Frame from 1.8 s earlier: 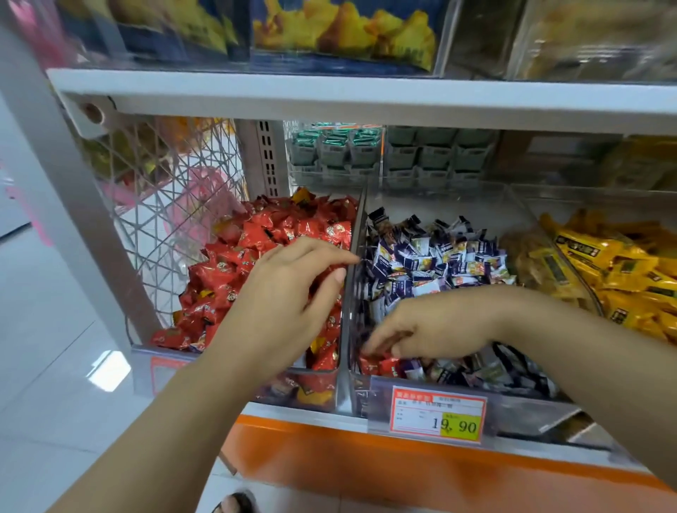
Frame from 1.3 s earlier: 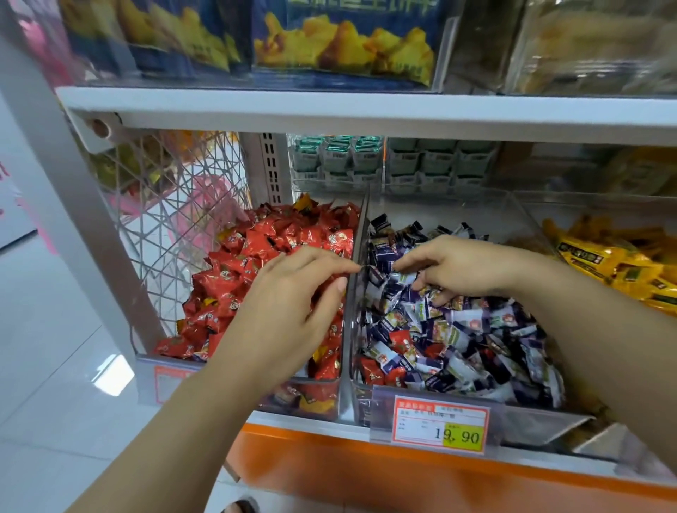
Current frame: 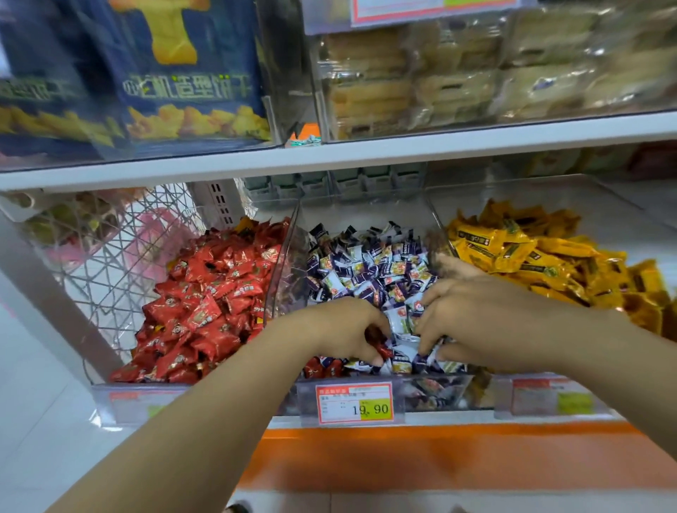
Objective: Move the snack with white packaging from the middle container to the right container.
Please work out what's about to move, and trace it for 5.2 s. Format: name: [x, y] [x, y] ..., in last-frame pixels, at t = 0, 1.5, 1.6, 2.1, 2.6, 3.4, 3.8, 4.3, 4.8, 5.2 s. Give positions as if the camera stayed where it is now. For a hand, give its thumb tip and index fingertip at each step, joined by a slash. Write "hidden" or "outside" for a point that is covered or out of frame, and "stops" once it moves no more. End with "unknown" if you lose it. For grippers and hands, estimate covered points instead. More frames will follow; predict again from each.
red wrapped candy: hidden [341, 341] [337, 339] [322, 357] [322, 359] [318, 365] [313, 351] [243, 267] hidden hidden
left hand: [385, 358]/[391, 332] [243, 308]/[255, 287] [243, 308]/[254, 286] [263, 316]/[278, 299] [261, 310]/[277, 294] [261, 310]/[277, 294] [258, 308]/[274, 293] [211, 277]/[224, 256] [387, 330]/[402, 326] [389, 335]/[401, 326]
right hand: [427, 343]/[409, 346] [336, 333]/[334, 334] [332, 326]/[333, 327] [319, 371]/[295, 358] [336, 339]/[330, 348] [333, 373]/[297, 376] [312, 365]/[300, 354] [241, 264]/[217, 225] [431, 302]/[414, 288] [436, 318]/[416, 299]

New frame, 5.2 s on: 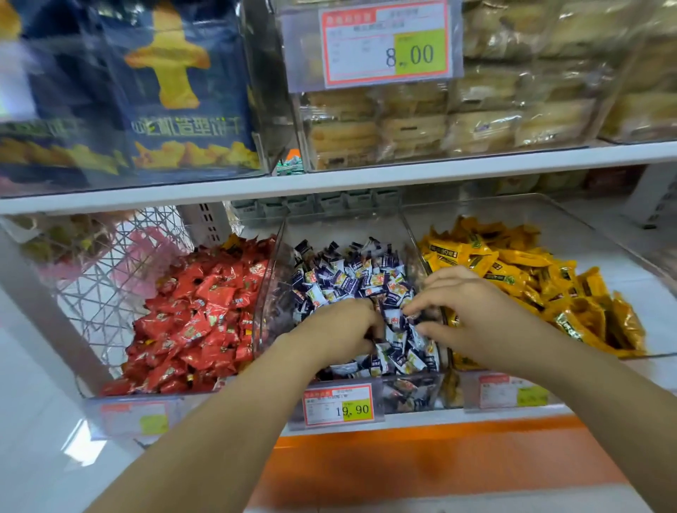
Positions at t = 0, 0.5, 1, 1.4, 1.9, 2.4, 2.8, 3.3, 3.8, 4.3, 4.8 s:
red wrapped candy: [299, 375] [299, 375] [299, 375] [299, 375] [317, 369] [304, 350] [221, 270] hidden hidden hidden hidden
red wrapped candy: [255, 373] [255, 373] [255, 373] [255, 373] [255, 373] [255, 373] [255, 373] [255, 373] [292, 368] [281, 343] hidden
left hand: [369, 342]/[381, 334] [313, 271]/[312, 277] [319, 311]/[333, 304] [278, 289]/[291, 279] [259, 300]/[274, 291] [241, 298]/[257, 289] [186, 274]/[196, 259] [237, 319]/[251, 277] [248, 307]/[250, 273] [243, 305]/[245, 277] [202, 284]/[206, 251]
right hand: [409, 323]/[392, 307] [392, 319]/[377, 305] [378, 315]/[366, 306] [314, 354]/[297, 346] [312, 380]/[295, 367] [304, 359]/[302, 346] [227, 273]/[231, 262] [296, 336]/[284, 333] [320, 373]/[292, 360] [307, 343]/[290, 341] [263, 256]/[243, 230]

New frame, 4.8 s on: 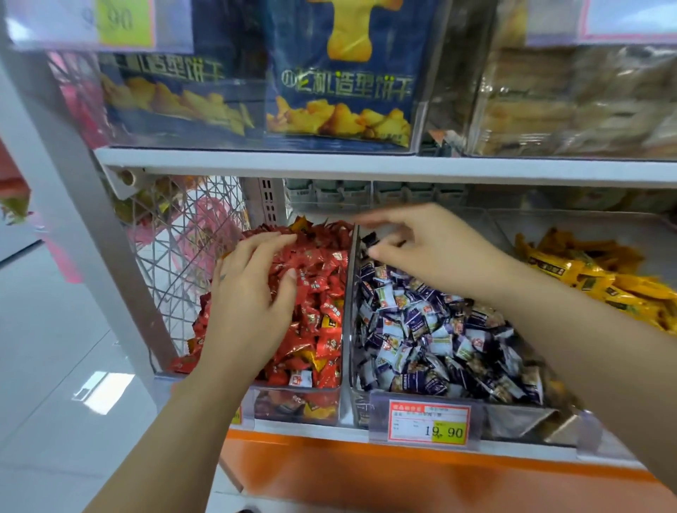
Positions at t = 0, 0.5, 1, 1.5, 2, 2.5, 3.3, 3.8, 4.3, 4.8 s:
left hand: [292, 268]/[296, 233] [497, 365]/[521, 371] [431, 351]/[447, 331] [467, 378]/[476, 369] [459, 355]/[467, 355] [427, 368]/[432, 377] [434, 369]/[431, 377] [447, 380]/[462, 343] [454, 377]/[466, 356] [454, 349]/[467, 353]
right hand: [363, 247]/[342, 215] [534, 339]/[514, 316] [544, 344]/[523, 323] [539, 339]/[518, 317] [538, 340]/[525, 322] [538, 341]/[519, 319] [537, 337]/[516, 316] [536, 337]/[514, 315] stops

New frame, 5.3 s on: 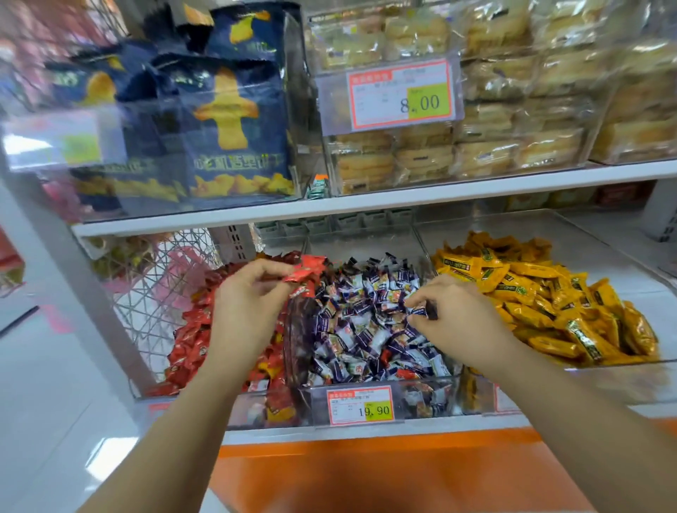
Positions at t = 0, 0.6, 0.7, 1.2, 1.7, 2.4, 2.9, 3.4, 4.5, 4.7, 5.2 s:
red wrapped candy: [406, 374] [406, 374] [406, 374] [409, 370] [382, 320] hidden hidden hidden hidden hidden hidden
red wrapped candy: hidden hidden hidden hidden hidden hidden hidden hidden [280, 281] [266, 287] hidden
left hand: [293, 280]/[297, 275] [269, 275]/[280, 261] [329, 287]/[343, 277] [403, 375]/[420, 363] [384, 318]/[387, 313] [374, 325]/[387, 321] [369, 345]/[386, 328] [388, 367]/[388, 343] [275, 274]/[285, 260] [255, 301]/[258, 283] [363, 305]/[378, 291]
right hand: [406, 310]/[401, 299] [399, 310]/[395, 302] [410, 307]/[402, 298] [435, 322]/[421, 311] [429, 318]/[413, 307] [417, 322]/[405, 307] [423, 323]/[410, 313] [418, 325]/[405, 315] [410, 319]/[401, 305] [405, 323]/[397, 310] [432, 311]/[418, 299]

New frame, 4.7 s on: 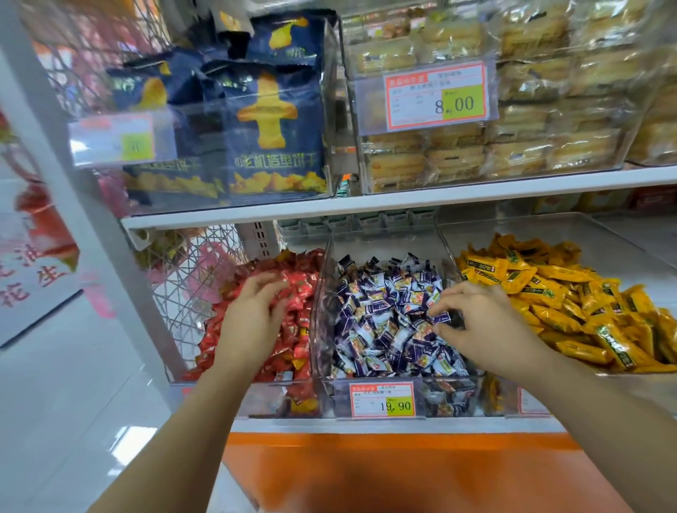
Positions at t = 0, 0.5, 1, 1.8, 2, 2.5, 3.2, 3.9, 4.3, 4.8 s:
red wrapped candy: hidden hidden hidden hidden hidden [431, 323] [437, 321] [442, 315] [393, 305] [300, 280]
left hand: [282, 295]/[285, 278] [388, 302]/[403, 288] [432, 372]/[439, 366] [442, 350]/[453, 329] [423, 337]/[427, 323] [381, 328]/[379, 327] [431, 331]/[444, 311] [435, 311]/[441, 296] [384, 297]/[392, 287] [284, 285]/[288, 272]
right hand: [429, 321]/[421, 308] [457, 310]/[443, 298] [469, 317]/[455, 304] [467, 319]/[459, 307] [468, 320]/[460, 306] [467, 321]/[459, 307] [464, 321]/[459, 306] [464, 318]/[459, 307] [449, 315]/[444, 304] [425, 318]/[429, 292]

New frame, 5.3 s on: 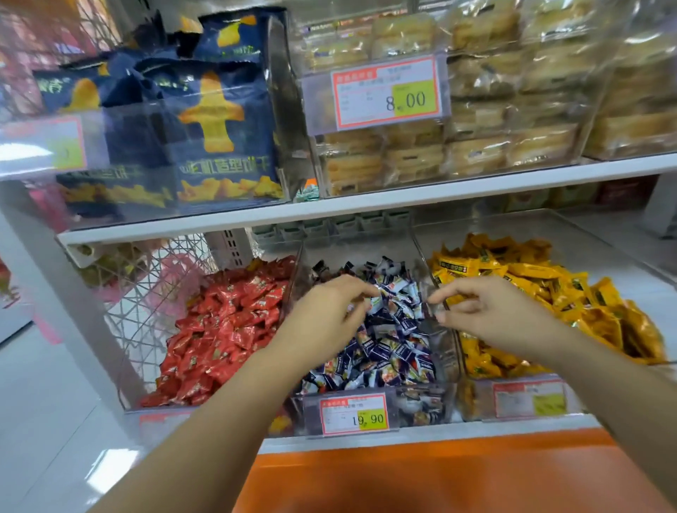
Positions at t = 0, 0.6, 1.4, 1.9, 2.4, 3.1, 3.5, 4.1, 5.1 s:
red wrapped candy: hidden hidden hidden [417, 338] [421, 355] [386, 307] [252, 286] hidden hidden
left hand: [367, 297]/[379, 287] [419, 346]/[428, 337] [413, 342]/[424, 341] [420, 347]/[421, 332] [427, 371]/[429, 338] [395, 320]/[398, 291] [262, 284]/[248, 256] [335, 283]/[341, 263] [383, 336]/[416, 341]

